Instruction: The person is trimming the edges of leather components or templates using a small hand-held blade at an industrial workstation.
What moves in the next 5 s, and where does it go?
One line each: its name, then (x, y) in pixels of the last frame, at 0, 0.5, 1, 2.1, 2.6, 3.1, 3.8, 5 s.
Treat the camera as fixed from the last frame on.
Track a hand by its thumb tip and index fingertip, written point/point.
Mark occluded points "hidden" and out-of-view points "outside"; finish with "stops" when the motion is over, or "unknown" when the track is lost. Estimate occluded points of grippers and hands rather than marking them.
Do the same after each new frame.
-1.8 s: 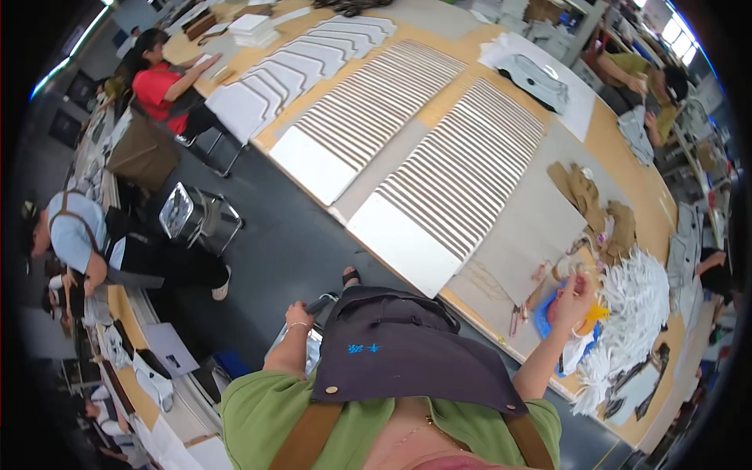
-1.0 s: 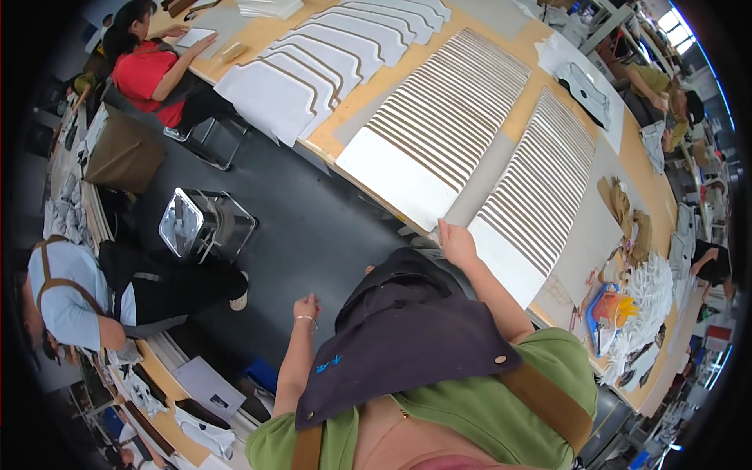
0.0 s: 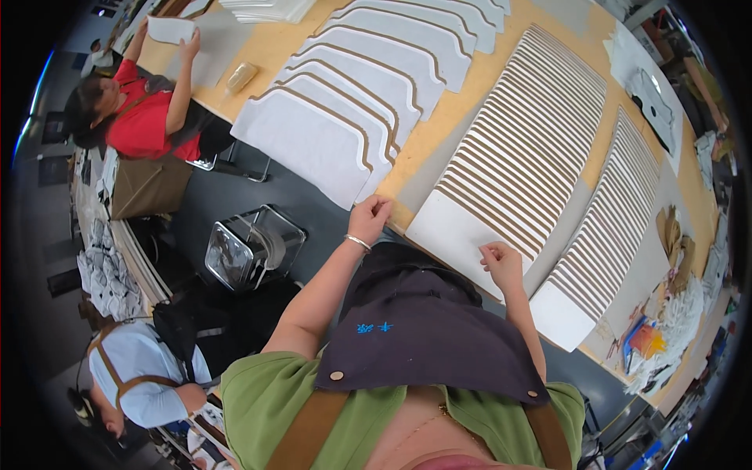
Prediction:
small thread snips: (612, 347) (612, 347) (612, 347) (612, 347) (612, 347) (612, 347) (611, 337) (457, 238)
left hand: (389, 205)/(390, 207) (365, 181)/(363, 181) (299, 162)/(301, 162) (386, 234)/(376, 234) (463, 309)/(458, 302) (516, 294)/(529, 287) (413, 346)/(416, 338) (350, 310)/(342, 303)
right hand: (483, 250)/(483, 251) (440, 254)/(443, 246) (453, 245)/(458, 237) (465, 333)/(465, 335) (483, 374)/(485, 374) (533, 362)/(535, 360) (604, 334)/(610, 340) (453, 236)/(452, 236)

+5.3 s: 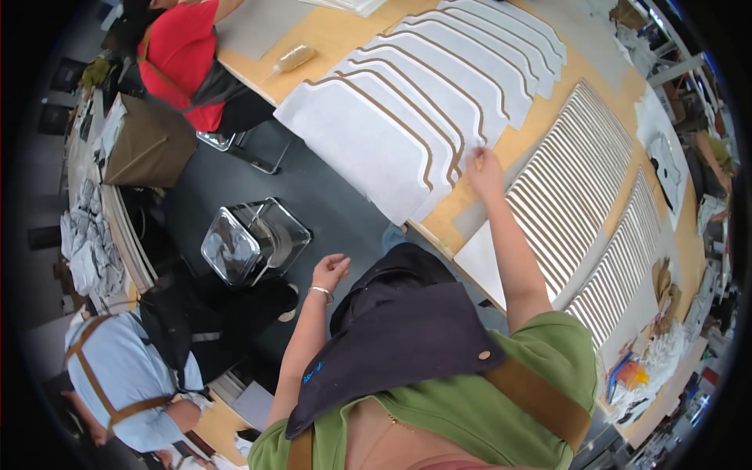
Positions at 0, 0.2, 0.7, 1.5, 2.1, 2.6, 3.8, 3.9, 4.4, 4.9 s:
stack of white panels with brown curved edges: (370, 135) (370, 135) (375, 131) (391, 95) (453, 104) (406, 135) (396, 148) (397, 148) (393, 154) (391, 153)
small thread snips: (478, 157) (498, 133) (484, 157) hidden hidden (493, 200) (428, 236) (427, 234) (424, 221) (425, 220)
left hand: (349, 259)/(343, 257) (367, 217)/(366, 221) (388, 198)/(393, 208) (376, 157)/(378, 152) (385, 22)/(405, 13) (378, 68)/(385, 52) (400, 224)/(398, 227) stops
right hand: (469, 157)/(479, 151) (484, 131)/(500, 134) (461, 156)/(479, 159) (470, 112)/(476, 105) (374, 202)/(382, 182) (477, 200)/(484, 206) (432, 242)/(417, 248) (432, 241)/(417, 248) (432, 233)/(417, 240) (433, 234)/(418, 238)

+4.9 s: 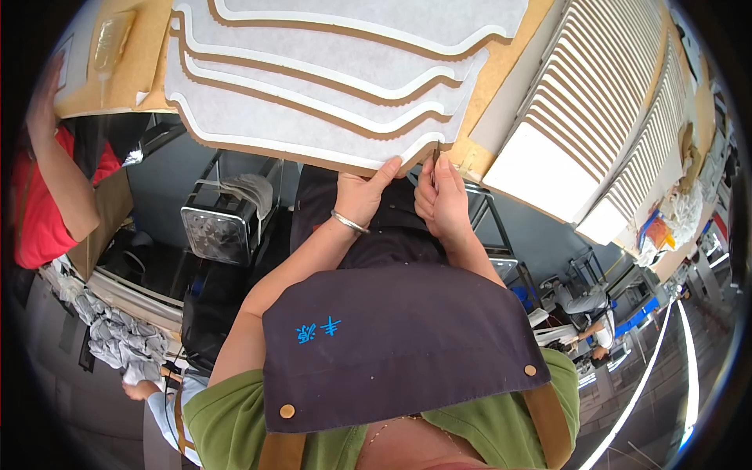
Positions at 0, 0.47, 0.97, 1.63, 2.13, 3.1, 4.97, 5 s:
left hand: (396, 160)/(395, 155) (397, 160)/(396, 156) (397, 159)/(396, 155) (397, 159)/(395, 154) (397, 161)/(395, 154) (397, 159)/(395, 154) (395, 181)/(395, 180) (398, 196)/(398, 195)
right hand: (445, 156)/(426, 169) (444, 158)/(425, 171) (443, 157)/(425, 170) (440, 158)/(425, 174) (441, 155)/(425, 171) (438, 156)/(427, 175) (441, 160)/(436, 184) (445, 158)/(439, 182)

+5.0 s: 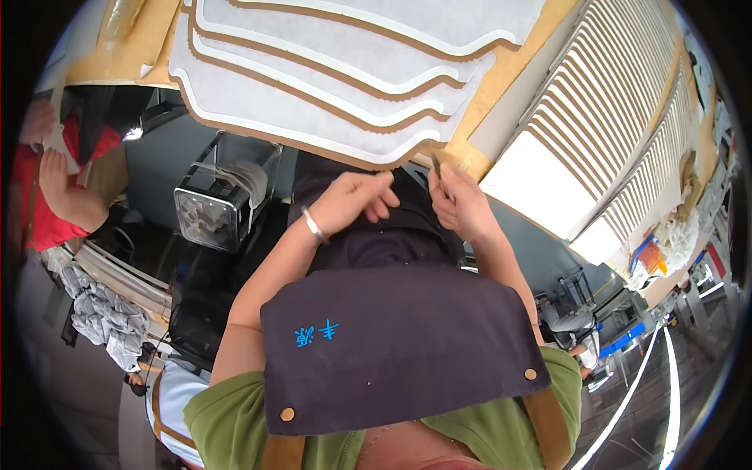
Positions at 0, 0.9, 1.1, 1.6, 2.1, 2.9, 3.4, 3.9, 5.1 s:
small thread snips: (437, 169) (426, 144) (423, 144) (427, 147) (429, 146) (426, 146) (428, 141) (429, 140) hidden
left hand: (390, 195)/(390, 194) (393, 137)/(397, 128) (392, 134)/(393, 132) (394, 139)/(393, 133) unknown
right hand: (442, 161)/(434, 184) (436, 139)/(414, 154) (433, 140)/(412, 154) (436, 144)/(414, 156) (437, 142)/(415, 154) (435, 146)/(412, 155) (439, 139)/(417, 148) (439, 137)/(418, 147) unknown

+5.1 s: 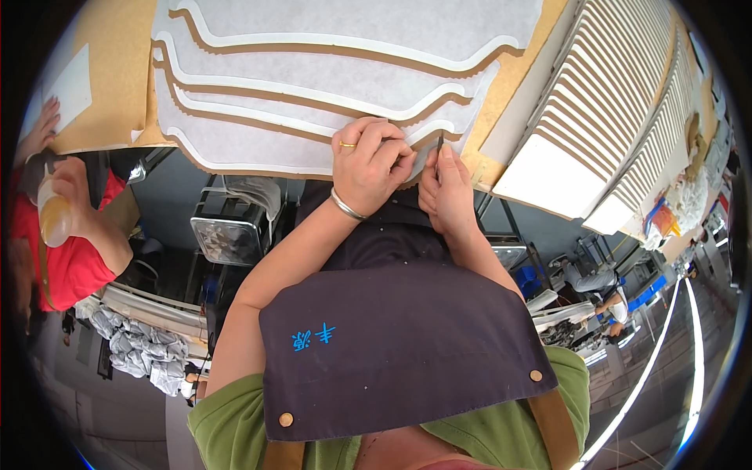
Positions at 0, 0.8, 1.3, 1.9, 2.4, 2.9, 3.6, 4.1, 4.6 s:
small thread snips: hidden hidden (439, 148) (442, 156) (439, 149) (439, 152) (456, 153) (454, 119) (450, 120)

